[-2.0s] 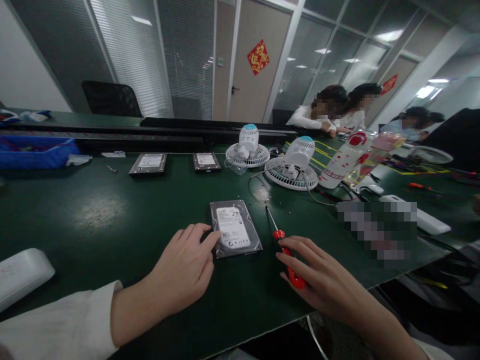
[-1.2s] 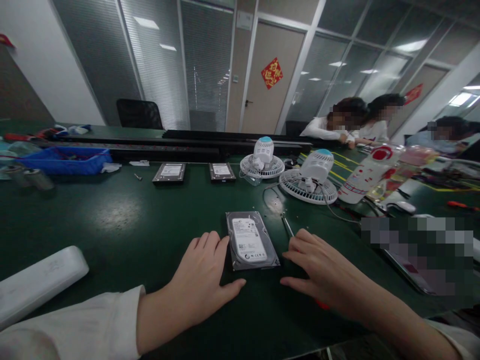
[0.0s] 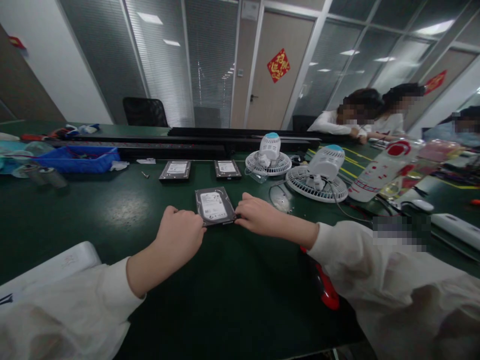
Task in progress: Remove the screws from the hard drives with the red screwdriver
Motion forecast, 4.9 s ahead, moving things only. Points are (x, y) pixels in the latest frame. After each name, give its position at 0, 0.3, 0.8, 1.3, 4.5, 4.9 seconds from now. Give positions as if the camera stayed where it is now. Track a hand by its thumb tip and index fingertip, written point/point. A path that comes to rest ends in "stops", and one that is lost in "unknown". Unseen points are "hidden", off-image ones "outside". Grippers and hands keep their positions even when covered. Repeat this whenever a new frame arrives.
hard drive with white label: (215, 206) (205, 195) (201, 189) (199, 181) (204, 171) (204, 171)
hard drive with barcode labels: (176, 170) (176, 170) (176, 170) (176, 170) (195, 212) (198, 215)
left hand: (203, 226)/(195, 233) (192, 214)/(186, 219) (186, 204)/(181, 208) (186, 202)/(181, 205) (220, 239)/(214, 217) (217, 234)/(215, 213)
right hand: (236, 222)/(239, 221) (222, 214)/(221, 204) (216, 207)/(216, 197) (204, 208)/(204, 198) unknown

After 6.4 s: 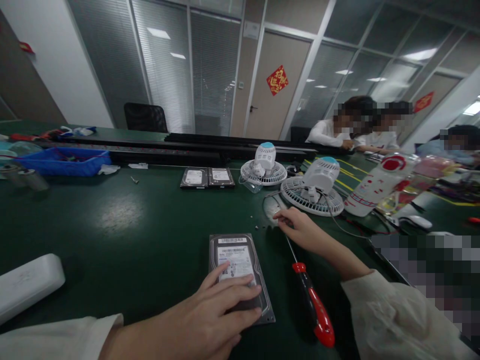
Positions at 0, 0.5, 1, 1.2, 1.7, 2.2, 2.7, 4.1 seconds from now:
small silver screw: hidden hidden hidden hidden (264, 227) (261, 226) (252, 227) (249, 232)
left hand: (228, 329)/(265, 318) (228, 327)/(249, 272) (220, 264)/(211, 232) (209, 261)/(213, 235) (203, 261)/(211, 236) (211, 244)/(217, 221) (235, 231)/(241, 234) (235, 236)/(241, 239)
right hand: (279, 223)/(272, 220) (267, 228)/(262, 226) (264, 228)/(261, 226) (264, 228)/(261, 229) (265, 227)/(265, 230) (261, 224)/(261, 226) (250, 227)/(250, 227) (246, 231)/(250, 234)

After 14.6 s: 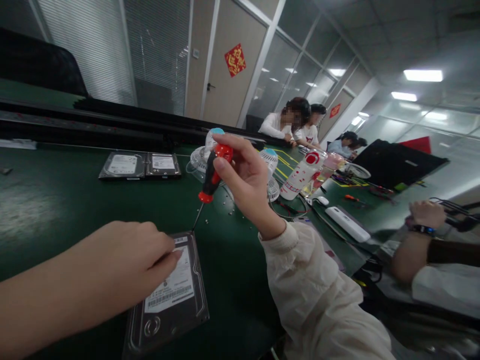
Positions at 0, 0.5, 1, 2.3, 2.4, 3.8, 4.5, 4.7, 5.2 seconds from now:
red and black screwdriver: (209, 186) (203, 183) (200, 185) (203, 185) (204, 185) (199, 183) (198, 185) (199, 187) (203, 184)
small silver screw: (192, 233) (181, 231) (178, 228) (181, 231) stops
right hand: (218, 162)/(212, 137) (221, 161)/(210, 129) (211, 167)/(209, 129) (221, 161)/(209, 124) (215, 163)/(212, 128) (218, 163)/(209, 133) (212, 169)/(205, 134) (212, 169)/(205, 136) (220, 164)/(210, 129)

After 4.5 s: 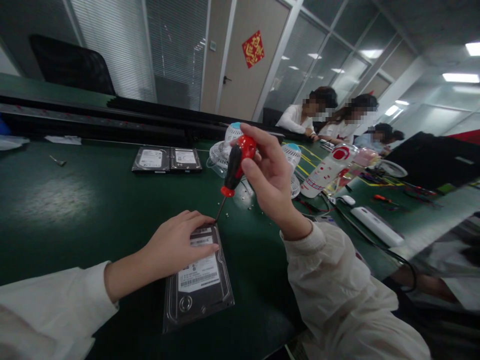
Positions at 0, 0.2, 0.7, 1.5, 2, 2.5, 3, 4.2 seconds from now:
right hand: (245, 165)/(242, 130) (246, 164)/(242, 131) (253, 159)/(246, 125) (251, 160)/(247, 126) (250, 161)/(247, 133) (259, 155)/(248, 128) (252, 159)/(255, 139) (243, 161)/(251, 132)

